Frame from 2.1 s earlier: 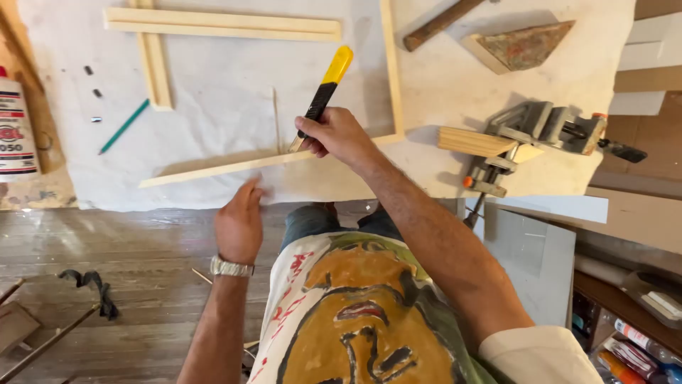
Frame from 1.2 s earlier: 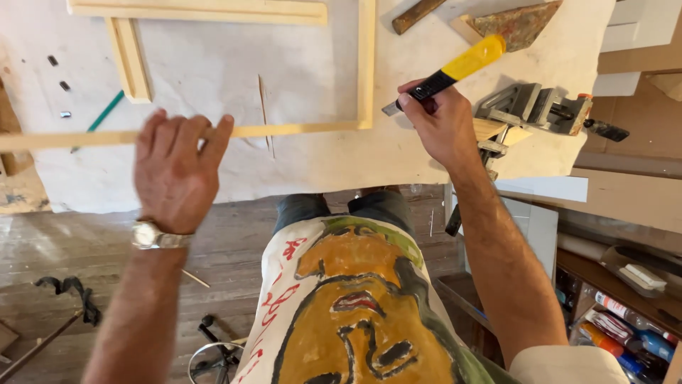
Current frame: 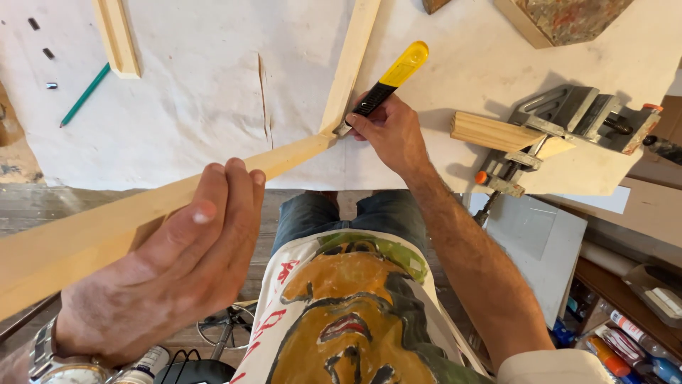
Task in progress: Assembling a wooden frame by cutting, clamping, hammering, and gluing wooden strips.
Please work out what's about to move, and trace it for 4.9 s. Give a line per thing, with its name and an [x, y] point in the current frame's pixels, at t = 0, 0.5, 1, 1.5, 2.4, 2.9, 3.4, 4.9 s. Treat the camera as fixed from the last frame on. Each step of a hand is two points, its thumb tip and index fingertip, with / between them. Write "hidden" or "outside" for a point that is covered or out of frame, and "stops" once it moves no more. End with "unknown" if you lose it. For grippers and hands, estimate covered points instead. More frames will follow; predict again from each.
yellow and black utility knife: [384, 90] [381, 91] [386, 95] [449, 83] [437, 114] [397, 131] [325, 112] [281, 107]
L-shaped wooden frame half: [186, 194] [200, 196] [202, 193] [129, 174] [23, 107] outside outside outside
mitered wooden strip: outside outside outside outside outside outside outside [213, 112]
left hand: [189, 206]/[249, 165] [249, 214]/[254, 166] [258, 223]/[262, 166] [179, 144]/[176, 150] [58, 106]/[33, 98] [25, 68]/outside [236, 148]/[233, 148] [217, 138]/[178, 61]
right hand: [350, 116]/[356, 109] [350, 117]/[355, 110] [351, 118]/[357, 114] [414, 97]/[413, 87] [387, 139]/[385, 130] [349, 159]/[350, 149] [250, 139]/[256, 124] [233, 198]/[240, 162]

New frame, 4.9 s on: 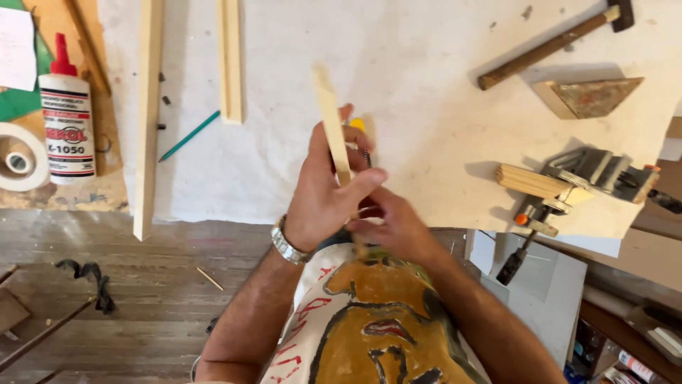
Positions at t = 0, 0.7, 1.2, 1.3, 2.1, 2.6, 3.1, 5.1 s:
mitered wooden strip: [339, 155] [343, 245] [331, 255] [330, 251] [298, 244] [299, 246] [300, 245] [243, 259]
left hand: [386, 176]/[355, 118] [392, 267]/[360, 212] [345, 242]/[344, 223] [344, 238]/[344, 219] [329, 216]/[318, 207] [331, 217]/[320, 208] [316, 225]/[315, 210] [241, 242]/[230, 234]
right hand: [346, 227]/[348, 197] [391, 238]/[384, 219] [381, 264]/[365, 224] [380, 259]/[365, 219] [387, 210]/[380, 205] [387, 205]/[383, 206] [413, 194]/[400, 205] [254, 38]/[257, 48]

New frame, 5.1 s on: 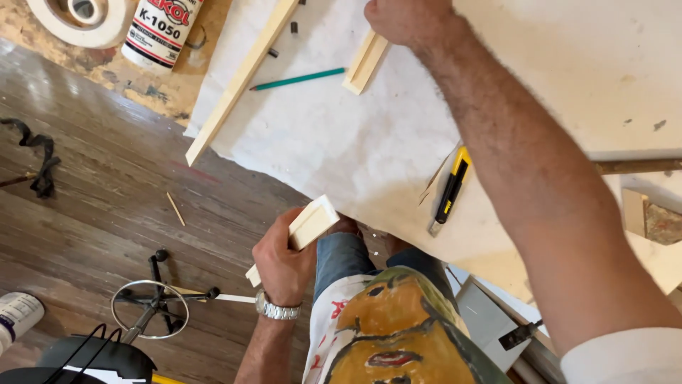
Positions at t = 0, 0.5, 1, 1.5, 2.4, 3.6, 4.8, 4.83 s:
mitered wooden strip: [295, 238] [322, 230] [427, 258] [482, 290] [525, 288] [590, 259] [559, 252] [561, 251]
short striped pine block: [574, 272] [574, 272] [574, 272] [574, 272] [574, 272] [572, 279] [571, 286] [571, 286]
left hand: [314, 226]/[305, 211] [341, 217]/[342, 202] [460, 250]/[463, 239] [478, 267]/[499, 257] [542, 319]/[548, 276] [614, 292]/[614, 274] [554, 273]/[590, 278] [555, 273]/[591, 277]
right hand: [411, 12]/[410, 24] [456, 208]/[431, 174] [559, 360]/[555, 276] [581, 379]/[608, 319] [575, 345]/[563, 361] [614, 313]/[646, 317] [563, 340]/[568, 337] [563, 340]/[567, 336]

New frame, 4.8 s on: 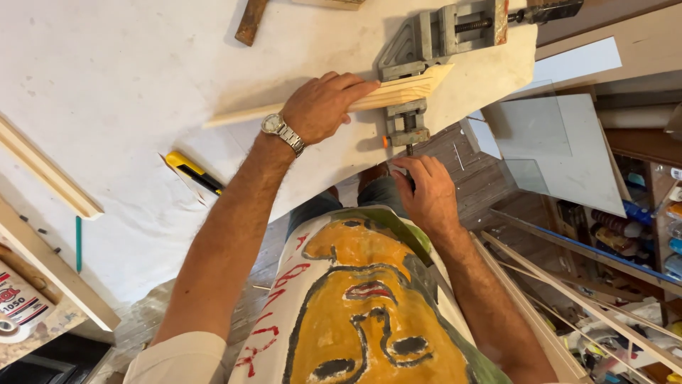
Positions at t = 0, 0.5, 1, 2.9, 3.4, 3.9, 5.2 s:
mitered wooden strip: [330, 100] [322, 99] [313, 100] stops
mitered wooden strip: [37, 162] [37, 162] [37, 162] [403, 40] [412, 41] [422, 43] [422, 43]
paint-stained triangular wooden block: [332, 3] [332, 3] [332, 3] [406, 29] [416, 31] [421, 26] [426, 37]
gray metal corner clamp: [421, 62] [420, 64] [407, 62] [423, 79] [423, 79] [423, 79] [417, 83]
left hand: [347, 121]/[373, 86] [352, 123]/[364, 86] [89, 153]/[42, 156] [405, 73]/[383, 7] [420, 77]/[395, 4] [432, 50]/[394, 8] [436, 74]/outside
right hand: [393, 171]/[395, 163] [392, 172]/[393, 164] [401, 168]/[404, 175] [466, 14]/[457, 22] unknown

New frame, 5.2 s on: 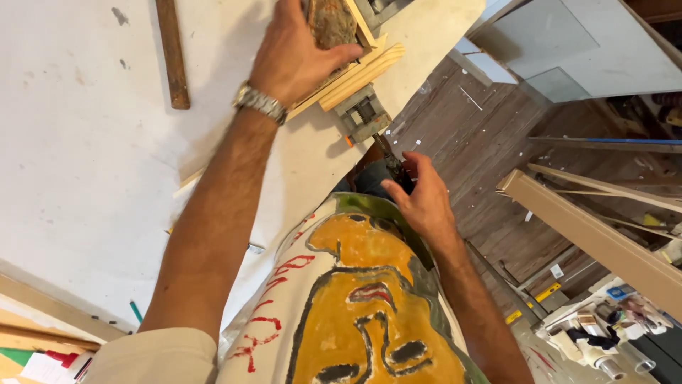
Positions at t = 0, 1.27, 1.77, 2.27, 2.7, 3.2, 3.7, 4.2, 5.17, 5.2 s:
mitered wooden strip: [357, 17] [357, 17] [357, 17] [357, 17] [341, 3] [330, 42] [347, 37] [350, 21] [365, 2] outside
paint-stained triangular wooden block: [330, 23] [341, 31] [338, 28] [337, 29] [335, 15] [350, 17] stops
gray metal corner clamp: [360, 64] [362, 66] [360, 63] [360, 63] [367, 43] [370, 42] [392, 11] [389, 12] [384, 26] [384, 23]
left hand: [362, 54]/outside [358, 53]/[347, 0] [360, 58]/outside [360, 57]/outside [358, 46]/outside [348, 21]/[332, 1] [357, 29]/outside [362, 13]/outside [368, 9]/outside [369, 5]/outside
right hand: [385, 183]/[407, 156] [398, 158]/[385, 171] [388, 160]/[379, 168] [368, 164]/[387, 172] [425, 106]/[424, 108] outside outside outside outside outside

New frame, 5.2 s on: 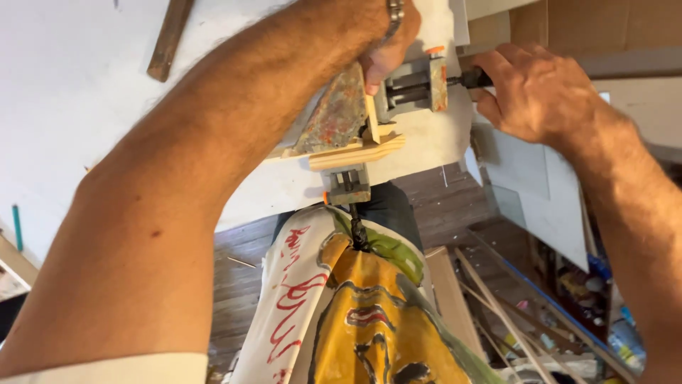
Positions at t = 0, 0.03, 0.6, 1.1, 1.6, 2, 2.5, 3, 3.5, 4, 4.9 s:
short striped pine block: [357, 154] [357, 154] [357, 154] [357, 154] [357, 154] [357, 154] [357, 154] [356, 152] [342, 154] stops
left hand: [369, 98]/[371, 63] [370, 97]/[376, 60] [389, 82]/[401, 58] [297, 100]/[291, 86] [240, 166]/[254, 150] [250, 165]/[260, 150] [253, 163]/[264, 150] stops
right hand: [477, 94]/[481, 65] [483, 100]/[487, 64] [456, 85]/[505, 92] [446, 194]/[452, 182] [351, 217]/[356, 238] [349, 219]/[358, 226] [323, 206]/[388, 183] [321, 170]/[387, 149] [323, 171]/[367, 150] [323, 172]/[367, 150] [373, 141]/[412, 141]

